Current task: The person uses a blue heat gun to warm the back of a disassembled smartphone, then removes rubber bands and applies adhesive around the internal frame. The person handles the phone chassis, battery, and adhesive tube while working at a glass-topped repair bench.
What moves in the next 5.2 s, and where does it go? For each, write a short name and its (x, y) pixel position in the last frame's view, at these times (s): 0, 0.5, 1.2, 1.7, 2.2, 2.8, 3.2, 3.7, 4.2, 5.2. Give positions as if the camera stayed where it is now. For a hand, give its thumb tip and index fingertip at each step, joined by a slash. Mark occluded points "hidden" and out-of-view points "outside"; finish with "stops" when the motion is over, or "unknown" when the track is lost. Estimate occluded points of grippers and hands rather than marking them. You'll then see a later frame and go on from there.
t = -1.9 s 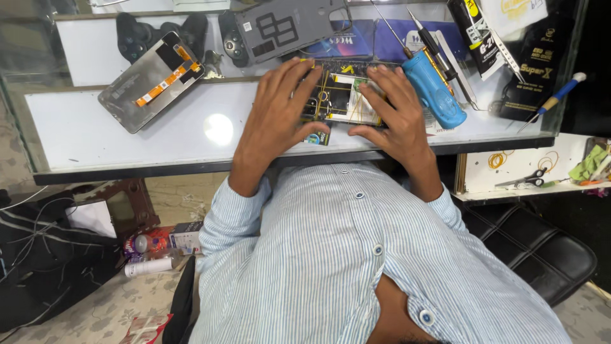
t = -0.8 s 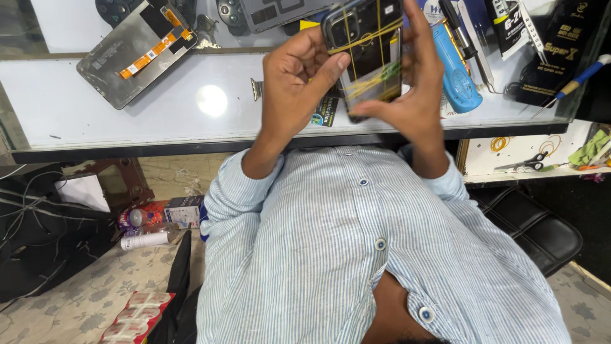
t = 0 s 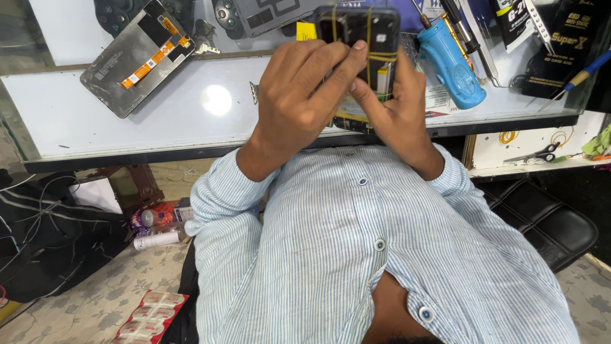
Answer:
black smartphone with exposed battery: (361, 69) (366, 68) (363, 79) (387, 99) (432, 99) (420, 62) (397, 52) (386, 61) (373, 66) (386, 77)
yellow rubber band: (380, 55) (379, 55) (365, 70) (380, 82) (341, 63) (306, 46) stops
yellow rubber band: hidden hidden hidden hidden hidden hidden (371, 83) (366, 89) (354, 91) (362, 96)
left hand: (350, 70)/(357, 39) (358, 71)/(357, 48) (357, 83)/(346, 76) (350, 92)/(322, 100) (257, 87)/(237, 105) (308, 63)/(305, 38) (350, 97)/(348, 65) (342, 121)/(349, 103) (335, 122)/(330, 116) (323, 109)/(342, 92)
right hand: (348, 79)/(362, 53) (353, 80)/(368, 55) (352, 91)/(364, 64) (379, 111)/(371, 77) (424, 112)/(409, 71) (425, 54)/(425, 29) (394, 63)/(400, 39) (385, 67)/(385, 49) (368, 73)/(369, 55) (375, 84)/(374, 50)

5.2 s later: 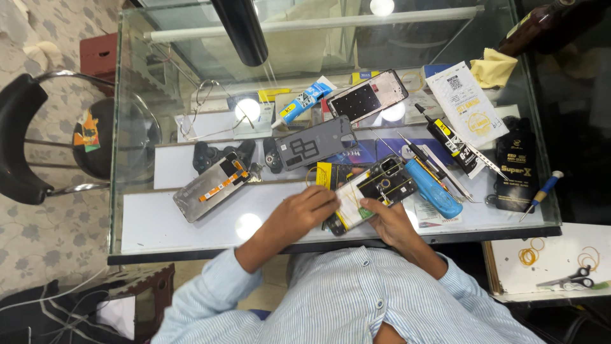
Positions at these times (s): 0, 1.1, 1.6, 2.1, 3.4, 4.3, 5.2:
black smartphone with exposed battery: (368, 195) (381, 180) (388, 181) (395, 177) (362, 192) (357, 193) (367, 180)
yellow rubber band: (348, 203) (365, 192) hidden hidden (281, 185) stops
yellow rubber band: hidden hidden hidden hidden (370, 184) (358, 188) (359, 161)
left hand: (325, 214)/(336, 202) (342, 200)/(340, 191) (337, 210)/(339, 202) (310, 177)/(306, 172) (342, 191)/(351, 171) (346, 195)/(340, 194) (370, 160)/(358, 163)
right hand: (364, 202)/(361, 181) (369, 187)/(367, 167) (392, 184)/(381, 163) (396, 180)/(389, 157) (354, 203)/(356, 184) (349, 207)/(351, 189) (348, 195)/(357, 172)

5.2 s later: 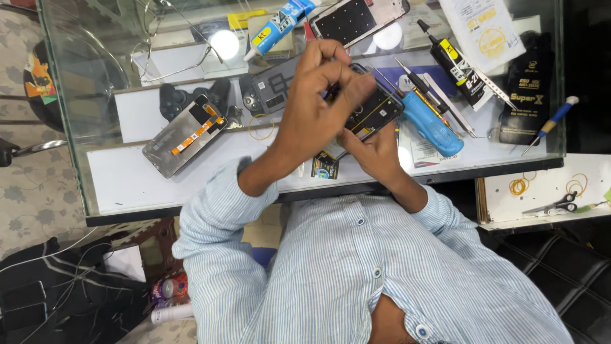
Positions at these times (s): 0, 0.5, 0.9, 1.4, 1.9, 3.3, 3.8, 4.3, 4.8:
black smartphone with exposed battery: (363, 115) (352, 120) (391, 106) (380, 101) (379, 102) (367, 108) (367, 112) (371, 118) (390, 105)
yellow rubber band: (355, 92) (330, 91) (357, 124) (361, 97) (362, 102) (350, 122) (352, 135) (313, 147) (236, 134)
yellow rubber band: hidden hidden (423, 105) (428, 95) (428, 97) (403, 104) (400, 103) (400, 108) (355, 144)
left hand: (370, 89)/(354, 94) (341, 46)/(335, 81) (336, 98)/(334, 123) (332, 121)/(324, 91) (339, 114)/(333, 92) (335, 160)/(327, 150) (317, 168)/(309, 166) (303, 169)/(308, 158) (316, 175)/(317, 168)
right hand: (341, 133)/(351, 105) (348, 136)/(348, 122) (382, 122)/(401, 90) (385, 108)/(395, 84) (384, 111)/(398, 87) (367, 115)/(371, 108) (369, 117)/(368, 102) (373, 122)/(373, 105) (393, 111)/(400, 87)

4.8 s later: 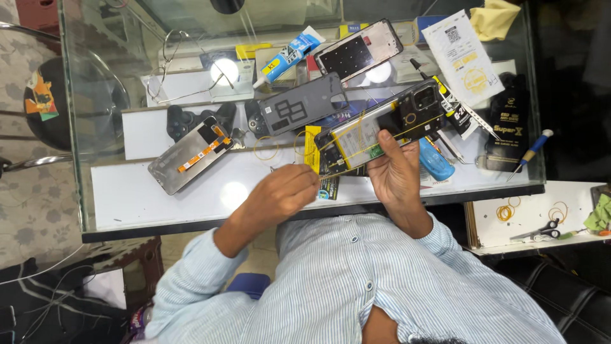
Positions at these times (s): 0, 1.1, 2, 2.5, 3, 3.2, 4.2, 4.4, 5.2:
black smartphone with exposed battery: (380, 128) (364, 125) (325, 157) (346, 144) (325, 173) (323, 181) (377, 119) (390, 130) (361, 133)
yellow rubber band: (348, 163) (342, 205) stops
yellow rubber band: hidden hidden (328, 176) (330, 149) (322, 176) (317, 179) (273, 177) (255, 129) (259, 134)
left hand: (311, 190)/(313, 183) (308, 168)/(293, 144) (299, 163)/(301, 142) (325, 171)/(310, 144) (306, 165)/(310, 162) (300, 171)/(305, 161) (284, 174)/(276, 169) (270, 161)/(246, 136) (327, 167)/(328, 143)
right hand: (383, 133)/(390, 112) (372, 135)/(372, 121) (339, 167)/(333, 142) (340, 155)/(347, 132) (328, 181)/(324, 139) (326, 186)/(318, 143) (371, 129)/(395, 97) (375, 133)/(401, 128) (391, 143)/(351, 120)

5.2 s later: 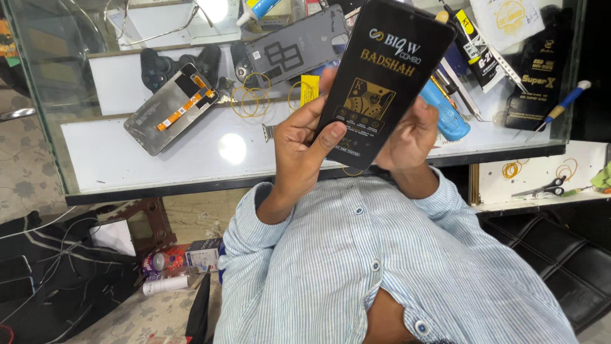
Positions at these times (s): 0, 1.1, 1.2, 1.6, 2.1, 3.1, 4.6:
black smartphone with exposed battery: (384, 84) (369, 91) (369, 92) (370, 92) (401, 96) (348, 113) (356, 104)
blue adhesive tube: (260, 7) (260, 7) (260, 7) hidden hidden hidden (362, 72)
left hand: (341, 127)/(342, 96) (347, 135)/(343, 115) (347, 136)/(343, 116) (346, 138)/(337, 110) (358, 143)/(357, 128) (289, 123)/(282, 123) (299, 109)/(316, 69)
right hand: (420, 97)/(373, 67) (405, 87)/(337, 90) (407, 89)/(338, 86) (408, 93)/(365, 88) (444, 125)/(373, 90) (352, 142)/(350, 91) (369, 120)/(346, 92)

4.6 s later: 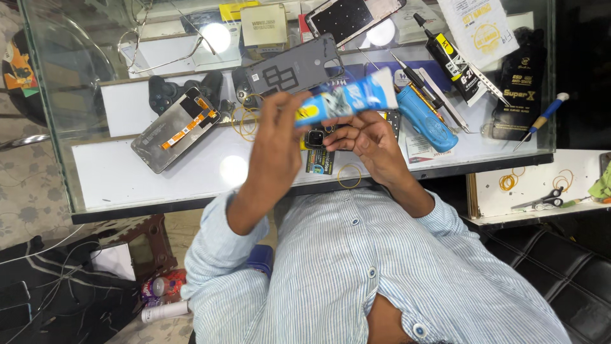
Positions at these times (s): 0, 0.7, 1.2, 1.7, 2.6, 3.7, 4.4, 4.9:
black smartphone with exposed battery: (346, 131) (346, 131) (346, 131) (346, 131) (346, 131) (346, 131) (327, 132) (325, 131)
blue adhesive tube: (344, 99) (382, 135) (387, 136) (387, 137) (384, 141) (399, 132) (356, 123) (356, 124)
left hand: (294, 130)/(307, 94) (337, 156)/(335, 125) (331, 155)/(331, 141) (333, 157)/(332, 145) (321, 158)/(326, 143) (321, 154)/(292, 119) (317, 154)/(302, 129) (316, 152)/(310, 140)
right hand: (361, 138)/(338, 112) (374, 129)/(351, 119) (378, 130)/(355, 121) (379, 132)/(354, 125) (371, 140)/(348, 132) (397, 128)/(382, 109) (343, 123)/(338, 112) (344, 124)/(337, 116)

